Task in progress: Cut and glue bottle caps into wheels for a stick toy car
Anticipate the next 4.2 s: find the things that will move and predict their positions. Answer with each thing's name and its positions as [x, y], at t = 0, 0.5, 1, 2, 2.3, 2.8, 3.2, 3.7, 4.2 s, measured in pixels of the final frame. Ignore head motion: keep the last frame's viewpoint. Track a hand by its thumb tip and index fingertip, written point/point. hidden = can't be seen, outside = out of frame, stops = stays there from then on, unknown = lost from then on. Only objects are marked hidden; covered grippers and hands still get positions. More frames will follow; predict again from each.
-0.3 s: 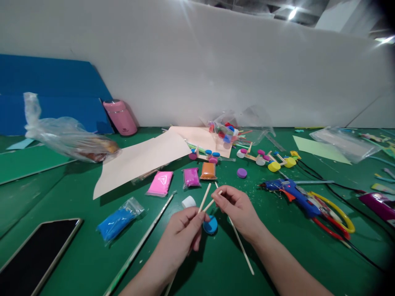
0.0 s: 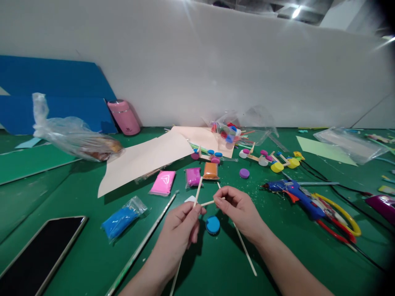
short wooden stick piece: [211, 202] [210, 200] [213, 201] [211, 205] [212, 205] [211, 208] [211, 211] [209, 209] [208, 208]
left hand: [199, 202]/[203, 211] [196, 199]/[202, 208] [204, 209]/[211, 221] [198, 207]/[199, 222] [197, 207]/[197, 223] [197, 208]/[197, 224] [197, 208]/[197, 223] [193, 200]/[198, 218] [192, 201]/[200, 211]
right hand: [211, 196]/[212, 199] [210, 199]/[208, 196] [206, 200]/[205, 202] [216, 190]/[213, 194] [227, 183]/[222, 184] [211, 207]/[205, 204] [208, 210]/[204, 210] [207, 208]/[202, 211] [217, 194]/[218, 197]

